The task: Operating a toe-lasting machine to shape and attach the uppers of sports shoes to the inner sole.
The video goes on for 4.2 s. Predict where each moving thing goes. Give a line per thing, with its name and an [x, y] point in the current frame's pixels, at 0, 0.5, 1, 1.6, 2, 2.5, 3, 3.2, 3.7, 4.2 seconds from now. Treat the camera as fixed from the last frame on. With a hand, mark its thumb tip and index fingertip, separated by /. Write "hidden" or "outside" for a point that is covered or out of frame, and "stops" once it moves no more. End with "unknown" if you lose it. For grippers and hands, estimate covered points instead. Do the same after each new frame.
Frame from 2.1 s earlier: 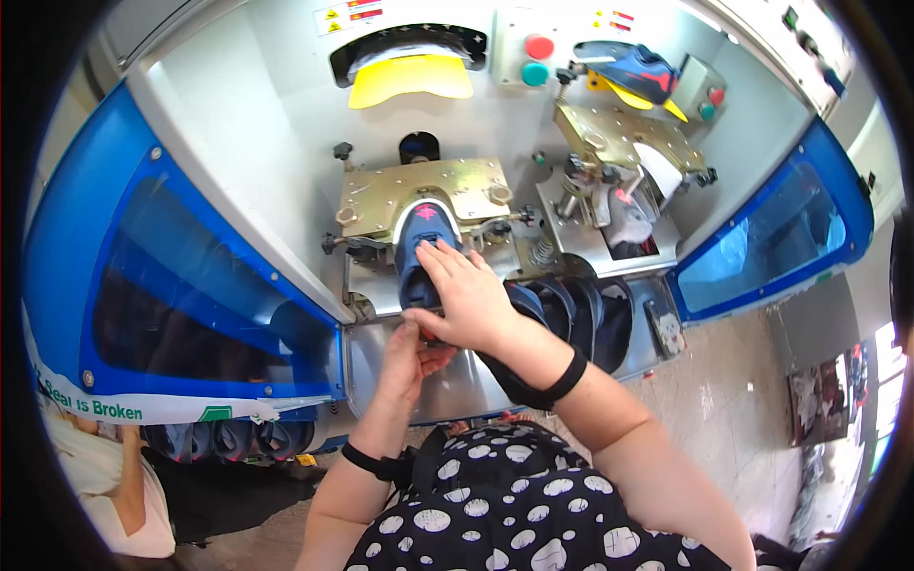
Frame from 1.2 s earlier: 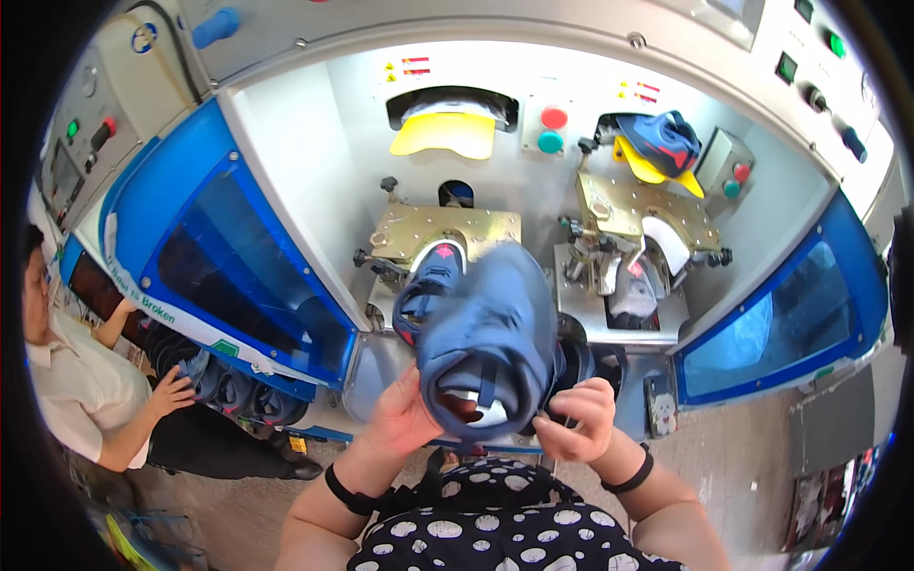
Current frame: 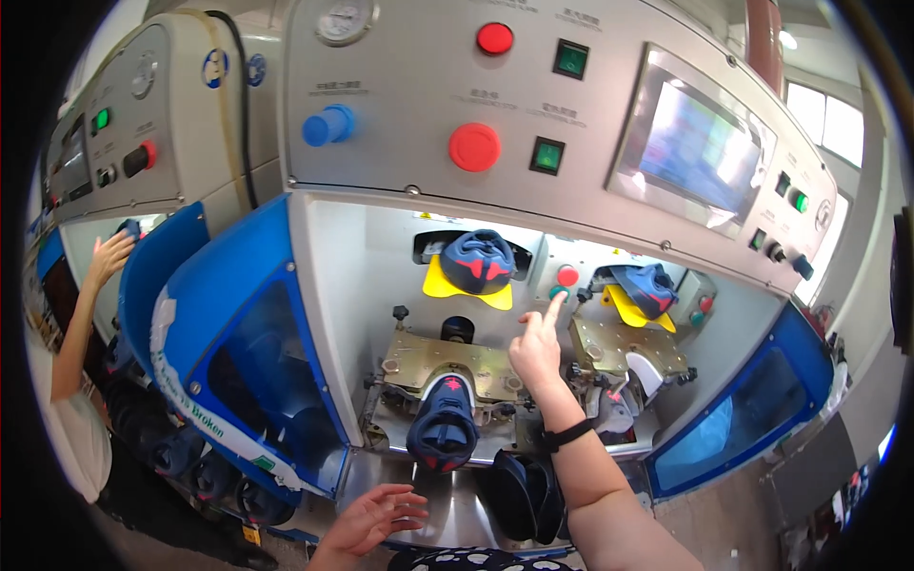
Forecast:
navy shoe upper with red heel: [641, 287] [637, 289] [623, 438] [626, 422] [632, 420] [635, 418] [632, 422] [633, 424] [638, 426] [643, 427]
left hand: [391, 502]/[408, 488] [460, 521]/[483, 513] [548, 501]/[563, 505] [599, 440]/[611, 450] [599, 440]/[607, 447] [594, 441]/[603, 453] [597, 444]/[606, 455] [594, 447]/[602, 458] [593, 448]/[601, 460] [517, 504]/[524, 516]
right hand: [524, 337]/[527, 320] [648, 319]/[660, 305] [612, 490]/[626, 481] [625, 455]/[637, 433] [617, 448]/[625, 418] [618, 445]/[624, 416] [611, 427]/[610, 410] [609, 428]/[610, 411] [608, 430]/[609, 415] [622, 502]/[620, 500]

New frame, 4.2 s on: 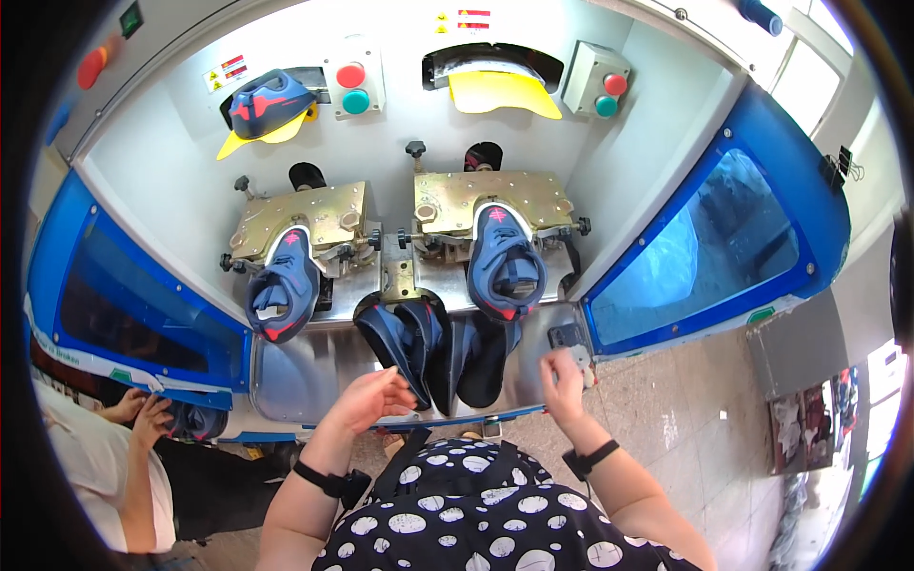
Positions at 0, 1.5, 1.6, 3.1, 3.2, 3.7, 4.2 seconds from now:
navy shoe upper with red heel: [388, 347] [454, 351] [449, 356] [483, 73] stops
navy shoe upper with red heel: [483, 363] [483, 363] [483, 363] [483, 363] [483, 363] [483, 363] [458, 357]
left hand: [394, 368]/[409, 383] [418, 357]/[452, 347] [414, 354]/[448, 343] [331, 369]/[358, 367] [336, 373]/[360, 372] [389, 361]/[388, 353] [423, 394]/[427, 359]
right hand: [541, 363]/[541, 360] [507, 436]/[503, 398] [497, 440]/[498, 401] [562, 164]/[567, 141] [512, 242]/[512, 223] [476, 376]/[482, 365] [465, 376]/[494, 332]

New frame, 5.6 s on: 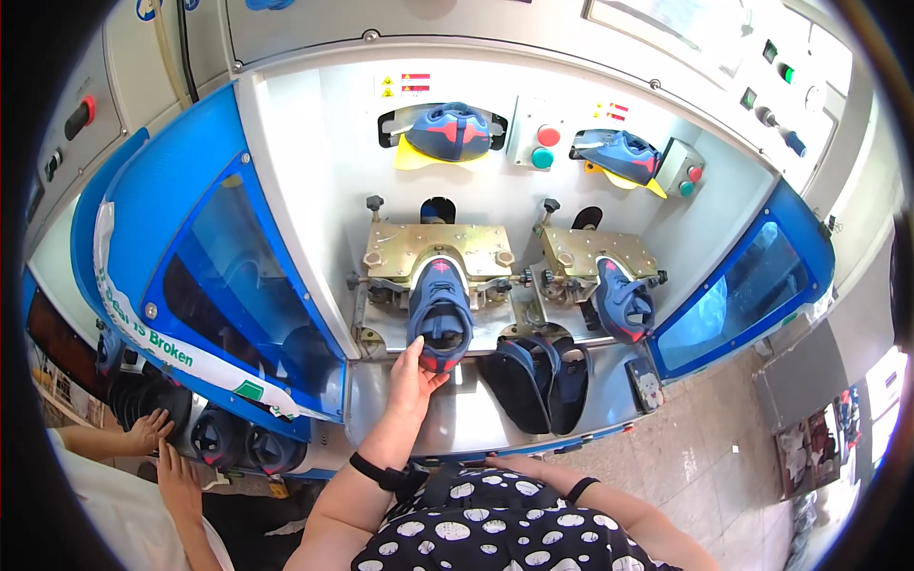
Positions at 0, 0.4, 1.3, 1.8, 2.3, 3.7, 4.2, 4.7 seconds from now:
navy shoe upper with red heel: [440, 314] [444, 312] [442, 314] [445, 331] [526, 379] [628, 376] stops
navy shoe upper with red heel: [448, 133] [448, 133] [448, 133] [448, 133] [448, 133] [448, 133] [458, 158] [440, 308]
left hand: [416, 340]/[428, 343] [417, 340]/[428, 342] [410, 338]/[421, 339] [428, 373]/[430, 359] [478, 360]/[500, 350] [506, 370]/[507, 372] [431, 380]/[440, 384] [420, 350]/[437, 350]
right hand: [485, 458]/[486, 467] [485, 459]/[485, 466] [481, 459]/[473, 460] [487, 448]/[490, 443] [555, 446]/[547, 430] [582, 287]/[590, 265] [458, 194]/[477, 185] [441, 363]/[461, 348]

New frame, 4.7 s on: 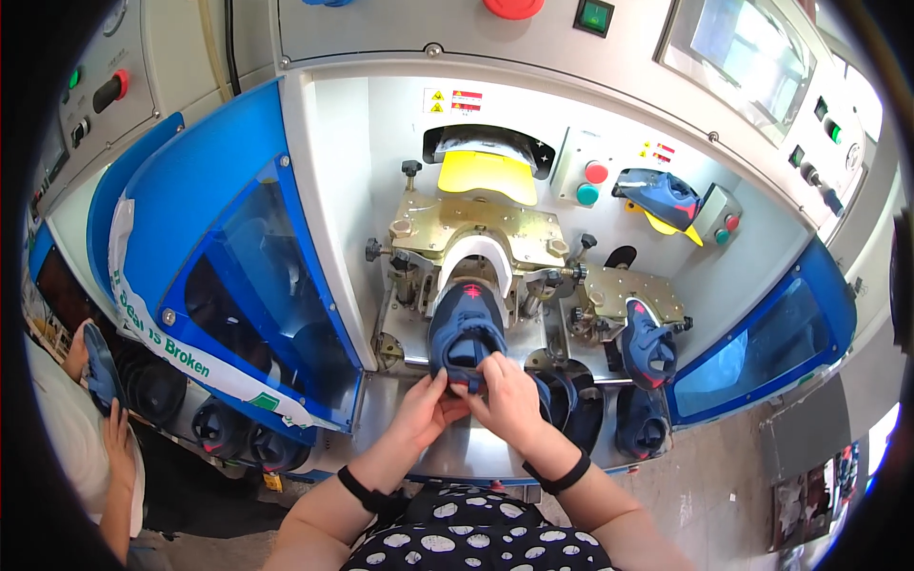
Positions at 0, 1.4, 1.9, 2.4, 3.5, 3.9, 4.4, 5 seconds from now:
navy shoe upper with red heel: [648, 344] [648, 344] [648, 344] [648, 344] [648, 344] [648, 344] [648, 344] [602, 484]
navy shoe upper with red heel: [550, 400] [550, 400] [550, 400] [539, 408] [556, 342] [525, 222] [483, 157] [483, 157]
left hand: [441, 373]/[458, 375] [435, 371]/[453, 377] [423, 370]/[439, 375] [457, 391]/[481, 422] [528, 413]/[542, 394] [468, 438]/[489, 437] [430, 459]/[444, 448] [501, 441]/[507, 445]
right hand: [462, 390]/[484, 377] [443, 355]/[468, 320] [484, 363]/[496, 337] [548, 426]/[553, 406] [570, 461]/[590, 428] [535, 269]/[571, 241] [531, 223]/[549, 203] [647, 477]/[623, 480]

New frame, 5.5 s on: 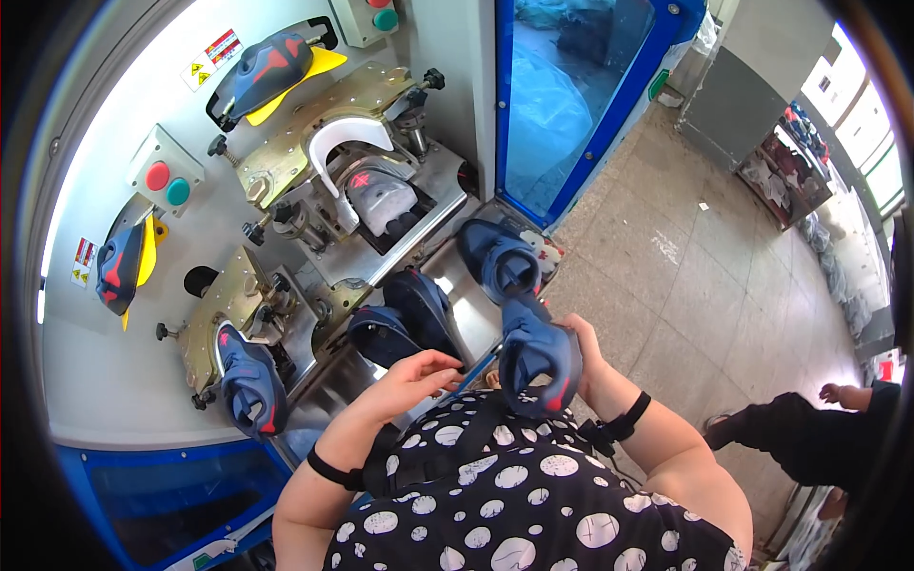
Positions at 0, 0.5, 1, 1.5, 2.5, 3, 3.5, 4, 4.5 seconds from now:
navy shoe upper with red heel: [538, 358] [432, 329] [338, 447] [323, 443] stops
navy shoe upper with red heel: [266, 76] [266, 76] [266, 76] [269, 67] [387, 215] [387, 210] [384, 209] [385, 216] [392, 217]
left hand: [451, 376]/[460, 366] [410, 378]/[402, 334] [337, 475]/[321, 458] [324, 450]/[324, 451] [397, 254]/[423, 250] [387, 246]/[412, 247] [388, 244]/[413, 247] [398, 251]/[425, 256] [412, 251]/[432, 263]
right hand: [556, 322]/[531, 325] [538, 291]/[526, 276] [468, 272]/[463, 272] [273, 67]/[285, 46] [420, 264]/[429, 245] [414, 251]/[426, 234] [393, 221]/[390, 190] [377, 226]/[375, 209] [388, 233]/[375, 214]

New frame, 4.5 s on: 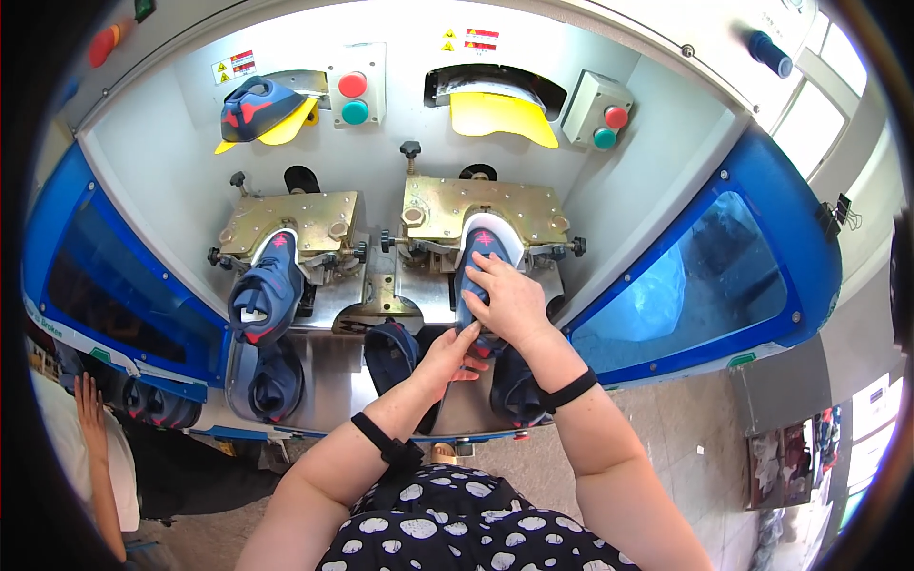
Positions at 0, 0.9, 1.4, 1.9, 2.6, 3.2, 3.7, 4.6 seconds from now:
navy shoe upper with red heel: [267, 288] [267, 288] [267, 288] [267, 288] [267, 288] [270, 288] [274, 289] [380, 389]
navy shoe upper with red heel: [390, 358] [356, 364] [381, 280] [496, 108] [508, 95] stops
left hand: [475, 322]/[479, 340] [325, 367]/[363, 391] [342, 310]/[371, 289] [287, 326]/[311, 323] [267, 381]/[282, 378] [234, 314]/[253, 316] [245, 306]/[265, 310] [304, 343]/[328, 345]
right hand: [471, 294]/[473, 270] [408, 372]/[394, 352] [411, 389]/[418, 361] [517, 131]/[531, 107] [588, 176]/[588, 158] [356, 434]/[361, 439] [343, 454]/[341, 454] [415, 455]/[411, 445]

